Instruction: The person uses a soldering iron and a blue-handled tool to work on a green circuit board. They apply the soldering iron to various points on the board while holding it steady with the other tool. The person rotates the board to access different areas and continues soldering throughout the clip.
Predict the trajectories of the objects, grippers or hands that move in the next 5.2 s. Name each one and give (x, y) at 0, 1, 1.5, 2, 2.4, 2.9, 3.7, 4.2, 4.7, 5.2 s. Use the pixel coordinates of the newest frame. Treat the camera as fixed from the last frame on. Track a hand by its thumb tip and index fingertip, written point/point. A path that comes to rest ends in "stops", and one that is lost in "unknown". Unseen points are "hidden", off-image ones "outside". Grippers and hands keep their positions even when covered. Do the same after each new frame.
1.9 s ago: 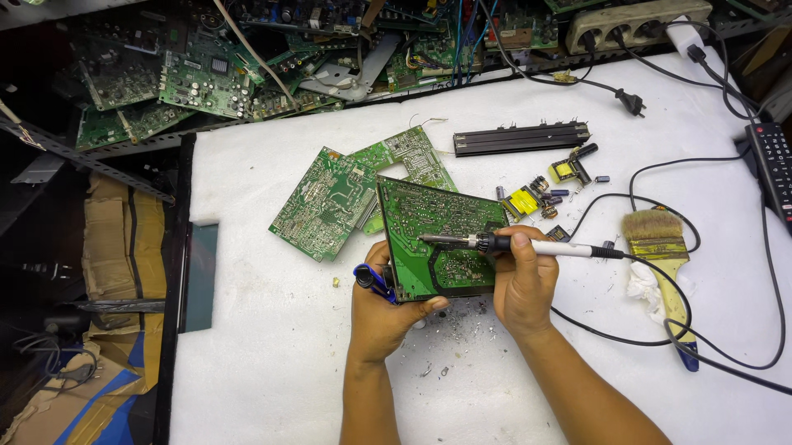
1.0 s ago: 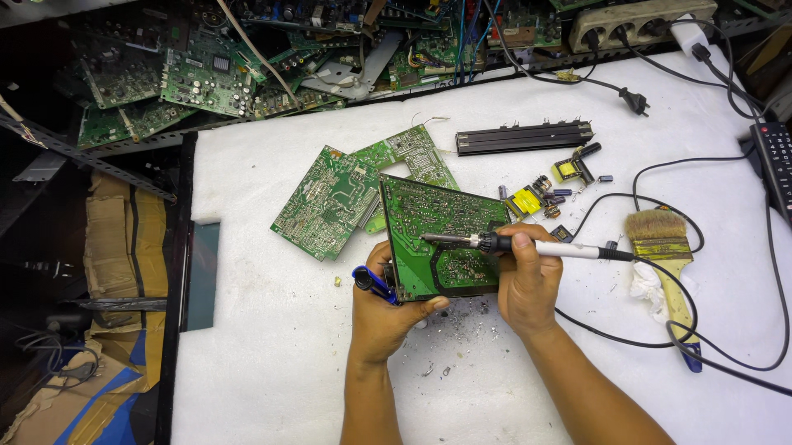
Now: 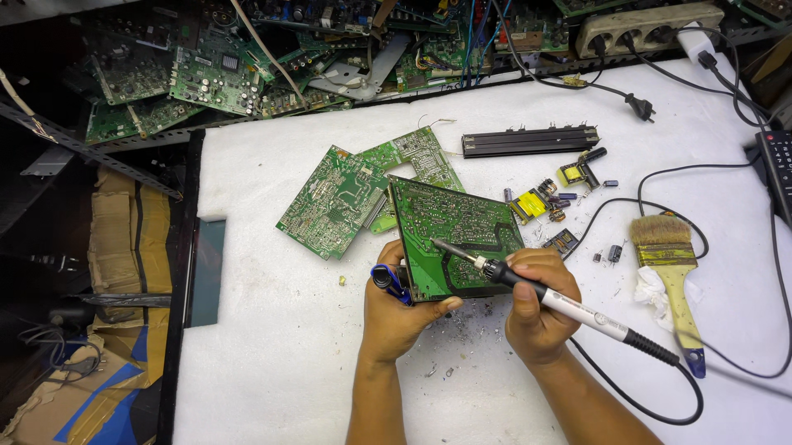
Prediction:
white and black soldering iron: (530, 288) (527, 313) (539, 279) (544, 251) (543, 244) (537, 197) (510, 158) (520, 170) (505, 271) (523, 266)
left hand: (461, 302)/(424, 248) (466, 298)/(428, 241) (464, 300)/(429, 243) (464, 300)/(435, 244) (464, 301)/(436, 246) (465, 303)/(437, 253) (460, 306)/(437, 269) (462, 300)/(425, 245) (473, 290)/(428, 245) (424, 261)/(412, 254)
right hand: (523, 279)/(518, 272) (507, 299)/(514, 288) (526, 270)/(530, 265) (544, 240)/(534, 241) (544, 231)/(533, 235) (530, 186)/(521, 197) (486, 167)/(482, 173) (499, 176)/(494, 174) (467, 293)/(477, 249) (480, 280)/(500, 252)

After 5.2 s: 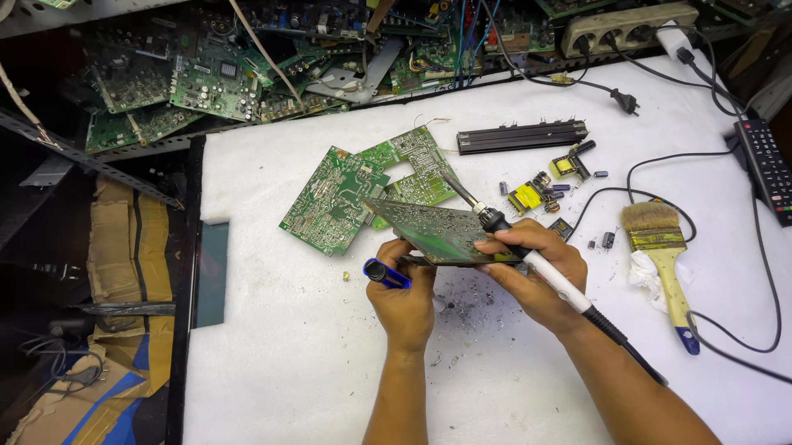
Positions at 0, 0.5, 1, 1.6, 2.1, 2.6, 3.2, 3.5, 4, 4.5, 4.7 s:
green circuit board with thick black trace: (442, 234) (438, 233) (445, 235) (444, 235) (447, 238) (446, 239) (448, 238) (449, 240) (449, 240) (459, 245) (458, 243)
white and black soldering iron: (522, 250) (507, 261) (514, 273) (495, 278) (539, 259) (530, 256) (530, 256) (530, 254) (529, 257) (540, 234) (538, 238)
blue and silver desoldering pump: (389, 276) (387, 275) (389, 268) (380, 268) (373, 267) (374, 269) stops
left hand: (427, 252)/(415, 246) (424, 248)/(411, 239) (423, 247)/(419, 236) (420, 248)/(414, 235) (416, 250)/(411, 236) (421, 255)/(414, 241) (427, 260)/(418, 245) (428, 263)/(419, 247) (433, 268)/(421, 251) stops
right hand: (482, 266)/(499, 237) (472, 269)/(488, 250) (479, 275)/(495, 263) (457, 292)/(476, 266) (539, 260)/(524, 227) (537, 250)/(509, 239) (532, 249)/(508, 241) (527, 249)/(508, 240) (524, 255)/(507, 246) (538, 225)/(514, 227) (537, 229)/(514, 229)

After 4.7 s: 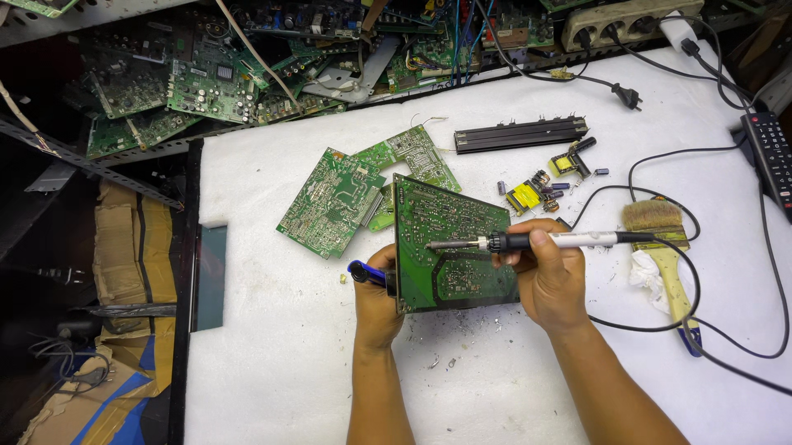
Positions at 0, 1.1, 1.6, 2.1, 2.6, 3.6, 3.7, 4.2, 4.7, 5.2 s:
green circuit board with thick black trace: (453, 246) (441, 230) (449, 236) (447, 238) (450, 239) (445, 240) (446, 240) (448, 238) (452, 242) (456, 246)
white and black soldering iron: (536, 240) (531, 267) (500, 286) (538, 266) (537, 255) (526, 251) (528, 252) (524, 274) (533, 262) (533, 242)
blue and silver desoldering pump: (374, 276) (393, 261) (385, 271) (382, 267) stops
left hand: (432, 272)/(421, 256) (424, 241)/(418, 229) (420, 246)/(413, 239) (429, 257)/(419, 242) (433, 262)/(420, 240) (426, 265)/(415, 242) (427, 266)/(416, 243) (428, 270)/(417, 247) stops
right hand: (535, 231)/(511, 230) (488, 265)/(512, 250) (457, 296)/(480, 263) (543, 266)/(514, 244) (546, 251)/(512, 238) (520, 247)/(507, 238) (521, 248)/(509, 239) (517, 264)/(506, 257) (526, 253)/(515, 246) (529, 234)/(509, 233)

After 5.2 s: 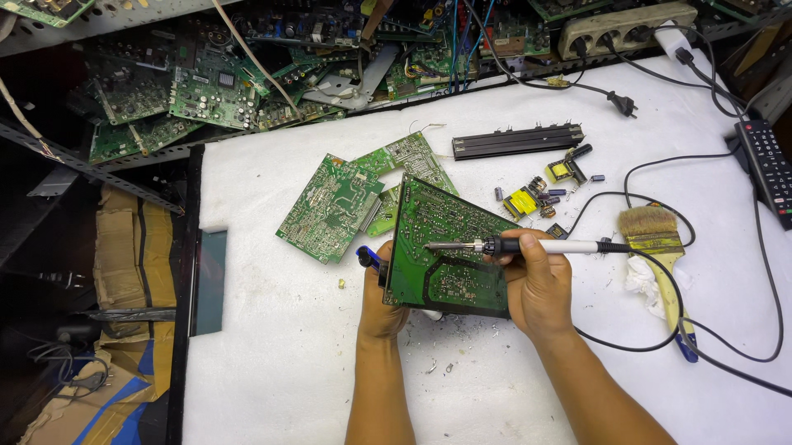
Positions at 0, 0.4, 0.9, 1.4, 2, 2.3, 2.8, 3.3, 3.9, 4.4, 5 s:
green circuit board with thick black trace: (452, 250) (452, 248) (456, 252) (454, 252) (447, 242) (450, 243) (454, 237) (446, 227) (454, 236) stops
white and black soldering iron: (528, 246) (527, 246) (531, 246) (528, 242) (524, 278) (485, 303) (536, 292) (535, 278) (507, 301) (500, 305) (505, 300)
blue and silver desoldering pump: (379, 266) (379, 264) (383, 265) (382, 266) (374, 260) (381, 267) (404, 267) (434, 276) (394, 273) stops
left hand: (428, 274)/(415, 248) (428, 269)/(415, 250) (428, 269)/(419, 255) (425, 266)/(414, 257) (432, 259)/(423, 237) (430, 259)/(423, 230) (437, 251)/(437, 234) (447, 247)/(436, 243) (434, 249)/(427, 241) (435, 253)/(426, 246) (435, 256)/(426, 249)
right hand: (524, 238)/(505, 237) (523, 236)/(506, 236) (524, 235)/(507, 234) (523, 236)/(512, 230) (513, 280)/(503, 260) (436, 317)/(470, 282) (494, 276)/(517, 280) (487, 270)/(516, 265) (464, 287)/(487, 285) (460, 293)/(480, 293) (478, 293)/(486, 283)

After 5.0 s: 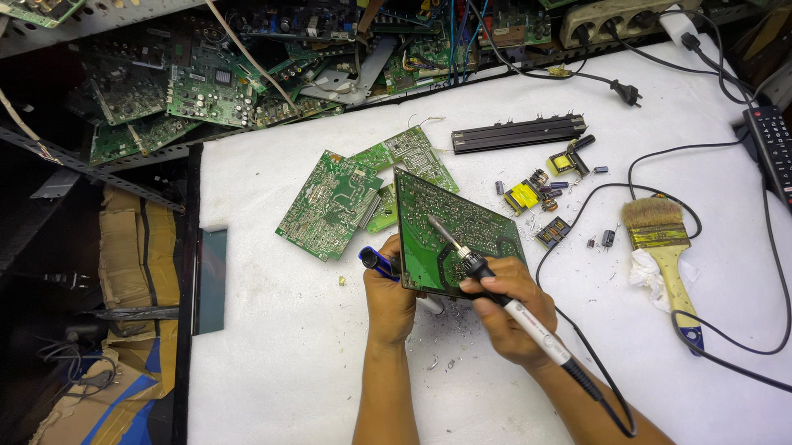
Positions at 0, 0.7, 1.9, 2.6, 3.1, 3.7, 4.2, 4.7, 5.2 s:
green circuit board with thick black trace: (457, 237) (460, 248) (461, 248) (441, 259) (448, 265) (456, 265) (457, 267) (455, 268) (450, 265)
white and black soldering iron: (505, 300) (556, 256) (548, 248) (547, 238) (543, 229) (548, 225) (556, 218) (562, 217) (518, 254)
blue and silver desoldering pump: (389, 269) (384, 268) (382, 260) (295, 278) (428, 288) (400, 274) (384, 248) stops
small yellow and black transformer: hidden hidden hidden (304, 257) (376, 258) (456, 259) (456, 259) (456, 259) (439, 265)
left hand: (434, 256)/(425, 248) (437, 264)/(427, 252) (426, 260)/(415, 245) (319, 264)/(302, 259) (445, 286)/(454, 259) (424, 282)/(412, 239) (430, 264)/(440, 240) (450, 265)/(454, 242) (444, 269)/(433, 258)
right hand: (477, 293)/(485, 283) (569, 248)/(532, 244) (550, 238)/(524, 240) (542, 233)/(531, 220) (532, 224)/(526, 211) (537, 218)/(532, 219) (557, 208)/(535, 208) (568, 205)/(541, 207) (506, 248)/(510, 238)

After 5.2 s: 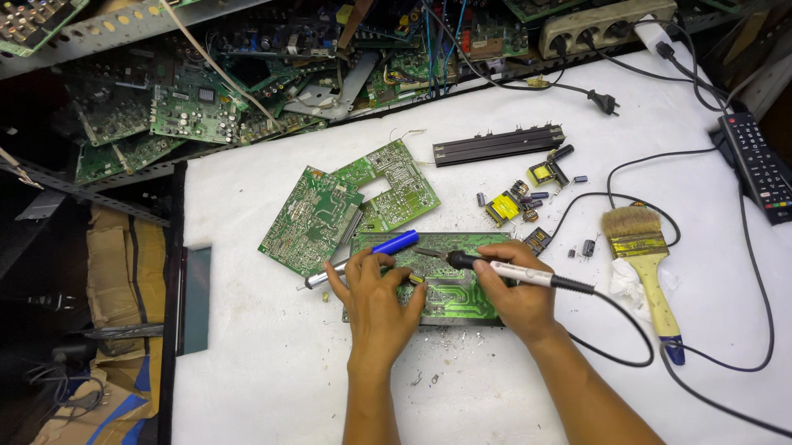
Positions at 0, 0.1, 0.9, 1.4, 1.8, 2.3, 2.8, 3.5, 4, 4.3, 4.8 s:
white and black soldering iron: (493, 267) (488, 271) (476, 292) (479, 292) (483, 291) (479, 294) (479, 286) (475, 291) (494, 282) (501, 276) (500, 276)
right hand: (481, 262)/(484, 252) (472, 263)/(477, 255) (458, 278)/(465, 282) (461, 278)/(466, 284) (465, 279)/(469, 283) (460, 280)/(466, 283) (461, 275)/(466, 276) (458, 278)/(462, 281) (477, 269)/(480, 269) (486, 264)/(490, 263) (485, 264)/(490, 263)

